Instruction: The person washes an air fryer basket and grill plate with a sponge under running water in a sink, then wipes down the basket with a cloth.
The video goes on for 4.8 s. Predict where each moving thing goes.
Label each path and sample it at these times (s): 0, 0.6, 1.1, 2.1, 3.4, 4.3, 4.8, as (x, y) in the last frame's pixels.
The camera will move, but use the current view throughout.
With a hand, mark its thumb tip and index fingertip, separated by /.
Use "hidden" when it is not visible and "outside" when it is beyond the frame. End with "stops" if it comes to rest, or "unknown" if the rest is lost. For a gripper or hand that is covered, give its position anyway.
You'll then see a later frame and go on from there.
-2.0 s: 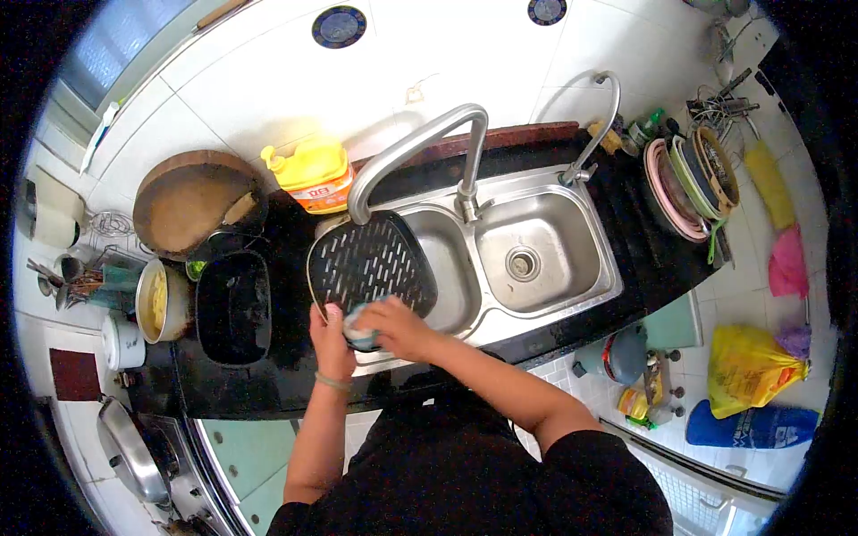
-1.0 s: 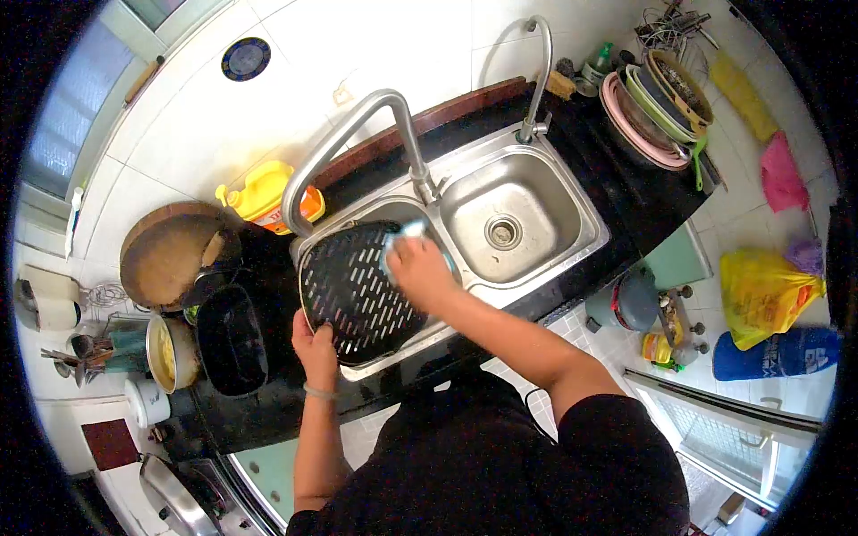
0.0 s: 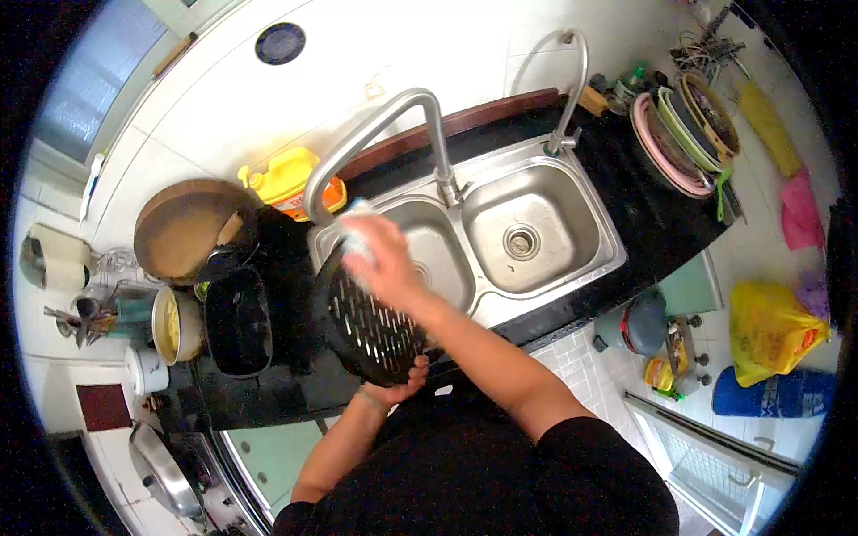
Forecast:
black slotted grill plate: (371, 319) (317, 316) (216, 421) (208, 411) stops
black air fryer basket: (239, 322) (239, 322) (239, 322) (246, 325) (314, 347) (221, 367) (175, 345)
white cloth with blue trim: (358, 234) (433, 331) (316, 350) (266, 325) hidden (305, 333) (172, 301)
left hand: (392, 337)/(420, 342) (267, 353)/(263, 345) (217, 449)/(212, 447) (242, 373)/(252, 361) (248, 390)/(235, 373) (165, 381)/(155, 364) (154, 365)/(138, 347)
right hand: (352, 265)/(350, 232) (415, 291)/(399, 287) (309, 336)/(315, 314) (260, 308)/(265, 290) (355, 348)/(356, 329) (276, 317)/(280, 306) (163, 353)/(152, 325)

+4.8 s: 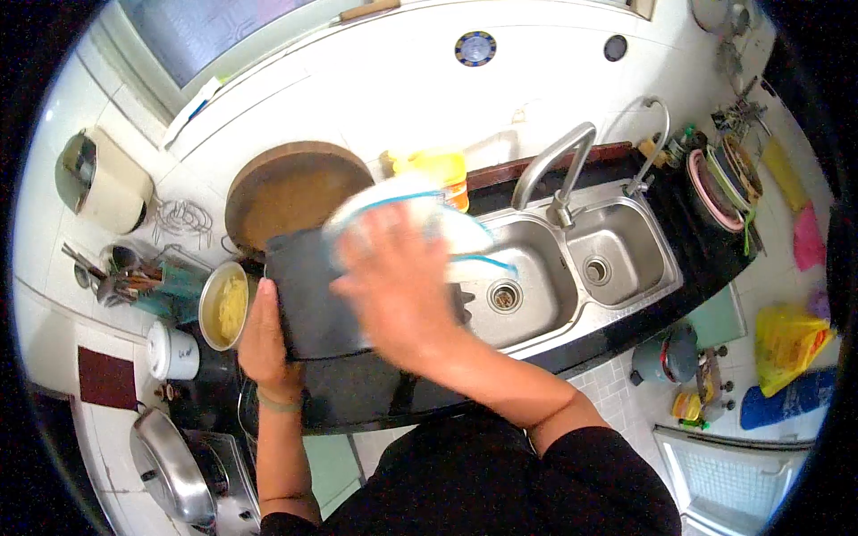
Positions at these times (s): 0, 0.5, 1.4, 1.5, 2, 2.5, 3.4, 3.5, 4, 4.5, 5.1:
black air fryer basket: (335, 295) (348, 291) (401, 328) (395, 322) (378, 285) (390, 307) (455, 323) (452, 321) (440, 313) (443, 312) (453, 316)
white cloth with blue trim: (409, 221) (438, 292) (451, 258) (433, 259) (433, 338) (473, 330) (443, 299) (426, 312) (457, 312) (458, 315) (458, 341)
left hand: (282, 319)/(266, 288) (269, 323)/(265, 291) (373, 395)/(370, 377) (371, 393)/(370, 377) (377, 371)/(389, 364) (389, 384)/(420, 368) (419, 403)/(387, 358) (412, 399)/(384, 356) (394, 390)/(371, 342) (396, 382)/(368, 333) (396, 383)/(379, 337)
right hand: (348, 291)/(350, 247) (451, 310)/(445, 292) (388, 227)/(397, 238) (384, 228)/(384, 231) (414, 367)/(405, 347) (436, 257)/(409, 266) (421, 290)/(428, 265) (395, 332)/(383, 308) (451, 330)/(450, 328) (456, 329)/(453, 300) (471, 342)/(457, 329)

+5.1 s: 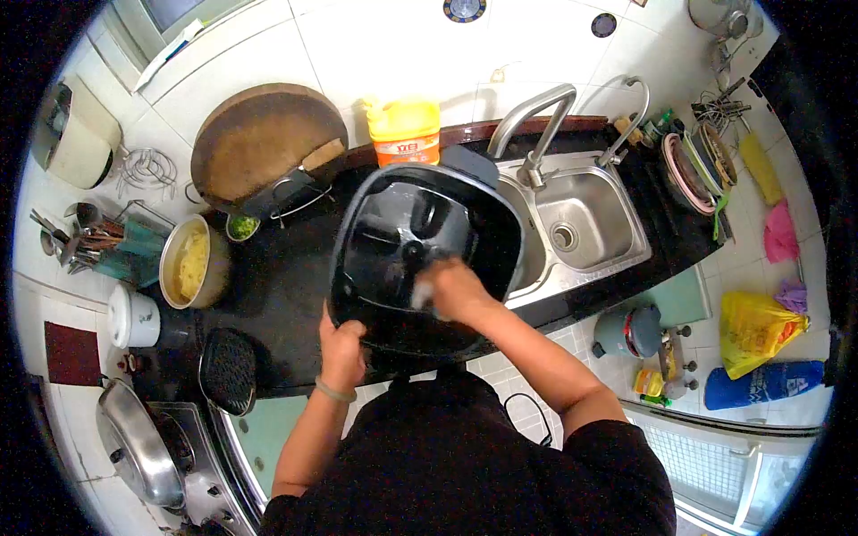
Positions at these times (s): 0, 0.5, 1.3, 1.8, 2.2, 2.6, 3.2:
black air fryer basket: (425, 257) (414, 254) (392, 250) (438, 254) (411, 264) (420, 260) (377, 262)
white cloth with blue trim: (426, 289) (434, 278) (464, 230) (386, 210) (485, 265) (433, 261) (453, 287)
left hand: (363, 330)/(345, 281) (357, 321)/(351, 289) (351, 317)/(335, 280) (385, 326)/(362, 284) (349, 321)/(333, 264) (353, 314)/(332, 255) (316, 320)/(296, 280)
right hand: (440, 291)/(426, 277) (437, 276)/(427, 246) (475, 216)/(486, 193) (372, 246)/(376, 209) (448, 282)/(438, 272) (432, 287)/(430, 266) (479, 295)/(462, 277)

